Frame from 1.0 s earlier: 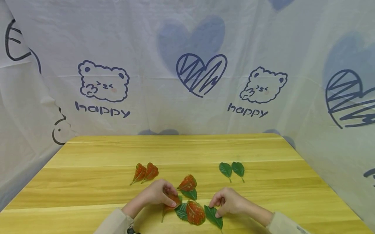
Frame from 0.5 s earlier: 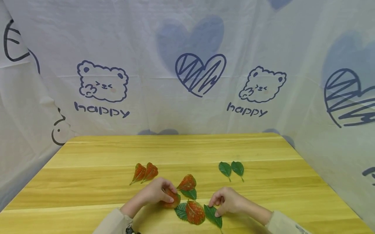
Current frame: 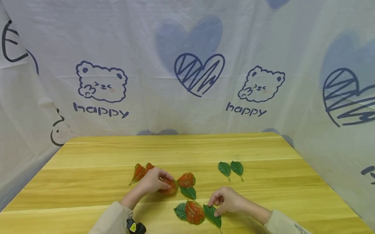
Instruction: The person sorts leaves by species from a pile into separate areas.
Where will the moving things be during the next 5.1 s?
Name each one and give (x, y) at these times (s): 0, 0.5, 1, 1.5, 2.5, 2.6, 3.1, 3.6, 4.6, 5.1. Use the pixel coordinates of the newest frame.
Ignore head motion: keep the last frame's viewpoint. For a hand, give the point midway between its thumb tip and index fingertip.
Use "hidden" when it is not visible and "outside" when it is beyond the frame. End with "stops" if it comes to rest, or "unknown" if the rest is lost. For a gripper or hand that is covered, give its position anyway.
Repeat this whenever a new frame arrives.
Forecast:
red-orange leaf: (168, 187) (167, 176) (164, 172) stops
left hand: (171, 180) (169, 170) (163, 167) (162, 167) (162, 166) (165, 167) (171, 175) (178, 190) (180, 204) (180, 206)

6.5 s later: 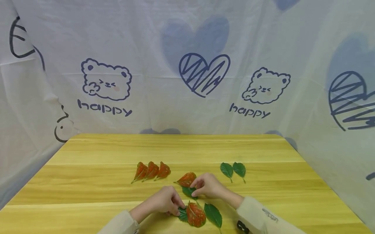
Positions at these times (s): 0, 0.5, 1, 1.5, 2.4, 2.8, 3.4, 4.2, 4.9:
small green leaf: (190, 192) (189, 192) (191, 189) (198, 185) (222, 171) (232, 167) (248, 164) (254, 168) (251, 169)
right hand: (190, 188) (189, 189) (192, 190) (198, 184) (219, 172) (230, 168) (246, 164) (250, 168) (247, 171)

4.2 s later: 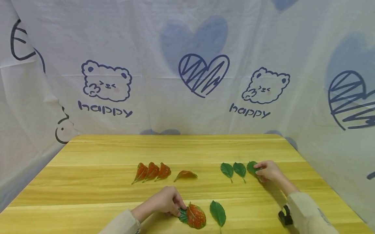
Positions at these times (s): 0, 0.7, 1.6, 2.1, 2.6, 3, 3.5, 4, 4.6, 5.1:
left hand: (182, 208) (182, 208) (182, 208) (182, 207) (182, 208) (182, 208) (182, 208) (182, 208) (181, 187) (179, 173)
right hand: (251, 168) (247, 171) (246, 171) (238, 174) (230, 181) (222, 190) (218, 201) (216, 204) stops

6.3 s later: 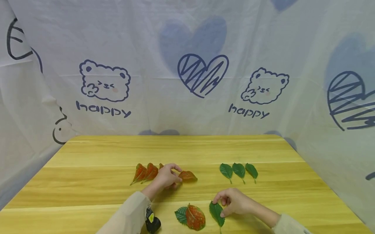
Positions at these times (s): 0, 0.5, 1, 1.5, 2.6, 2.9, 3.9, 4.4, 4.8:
red-orange leaf: (187, 176) (190, 178) (188, 176) (176, 176) (144, 179) (139, 185) (133, 192) stops
left hand: (181, 173) (183, 177) (183, 177) (174, 181) (144, 184) (138, 188) (131, 195) (132, 194) (145, 186)

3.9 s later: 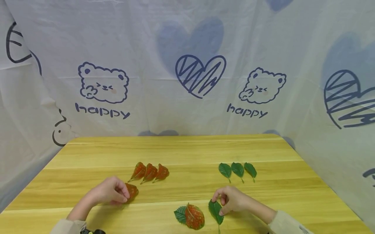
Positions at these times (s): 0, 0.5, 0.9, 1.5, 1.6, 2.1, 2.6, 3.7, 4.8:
left hand: (130, 195) (132, 194) (144, 186) (159, 194) (161, 195) (172, 202) (179, 207) (195, 206) (196, 208)

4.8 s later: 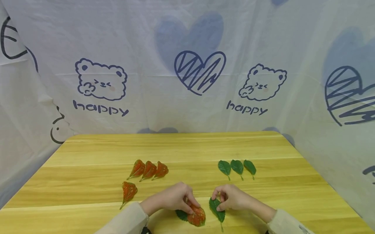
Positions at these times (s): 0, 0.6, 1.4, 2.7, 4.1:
long green leaf: (217, 210) (219, 208) (226, 200) (235, 196) (234, 192)
broad red-orange leaf: (196, 216) (196, 216) (196, 216) (196, 216) (191, 210)
left hand: (195, 206) (194, 206) (195, 205) (194, 205) (186, 194)
right hand: (212, 201) (212, 200) (219, 194) (230, 192) (205, 203)

